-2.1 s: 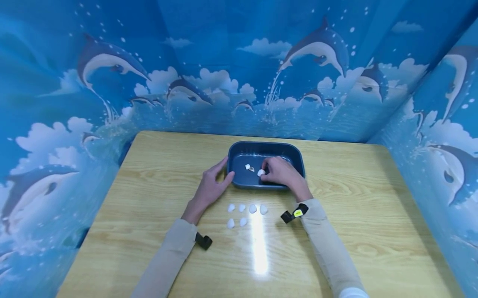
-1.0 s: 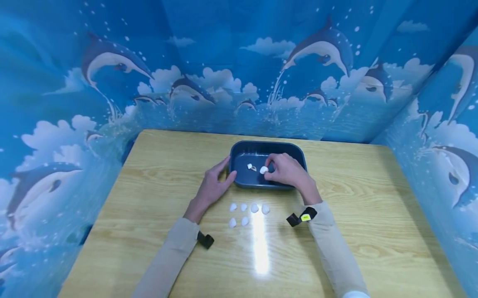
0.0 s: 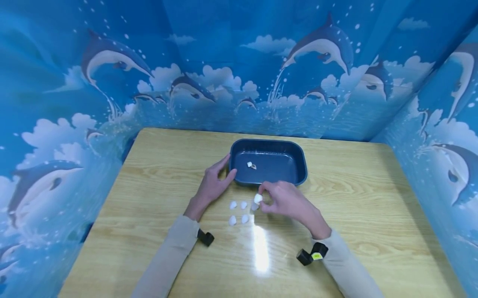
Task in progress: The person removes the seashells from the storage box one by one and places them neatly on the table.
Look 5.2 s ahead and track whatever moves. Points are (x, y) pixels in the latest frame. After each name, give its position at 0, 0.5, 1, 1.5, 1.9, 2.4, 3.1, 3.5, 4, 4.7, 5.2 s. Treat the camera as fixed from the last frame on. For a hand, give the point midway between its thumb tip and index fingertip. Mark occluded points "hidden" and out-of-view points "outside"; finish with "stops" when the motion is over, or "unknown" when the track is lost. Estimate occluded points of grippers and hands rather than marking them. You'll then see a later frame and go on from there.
large white seashell: (258, 199) (257, 216) stops
small cream seashell: (249, 164) (249, 164) (249, 164) (249, 164) (249, 164) (249, 164) hidden hidden hidden (259, 170) (258, 171)
right hand: (260, 200) (257, 217) (257, 219) (260, 189) (258, 170) (254, 168) (252, 171) (252, 170) (256, 168) (256, 172) (258, 173)

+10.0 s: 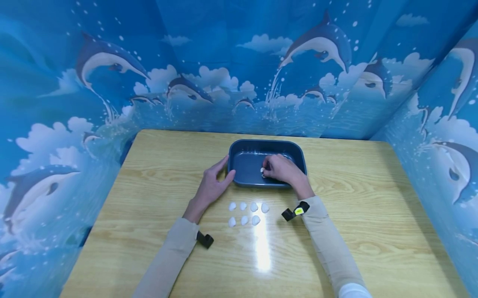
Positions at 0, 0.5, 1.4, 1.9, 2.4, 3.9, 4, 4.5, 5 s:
small cream seashell: (262, 170) (262, 170) (263, 169) (264, 170) (266, 172) (278, 210) stops
right hand: (261, 171) (261, 171) (262, 171) (264, 172) (267, 174) (279, 212) (279, 211) (277, 210) (272, 195)

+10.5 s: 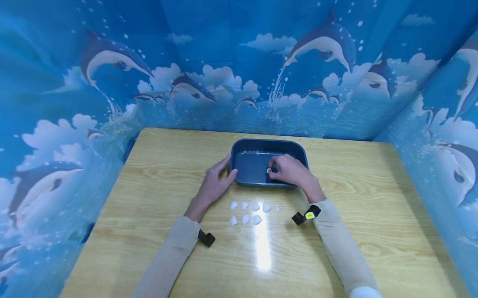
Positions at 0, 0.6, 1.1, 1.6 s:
small brown-and-white seashell: (269, 171) (273, 174) (282, 195) (288, 206)
right hand: (268, 171) (273, 177) (282, 196) (288, 209)

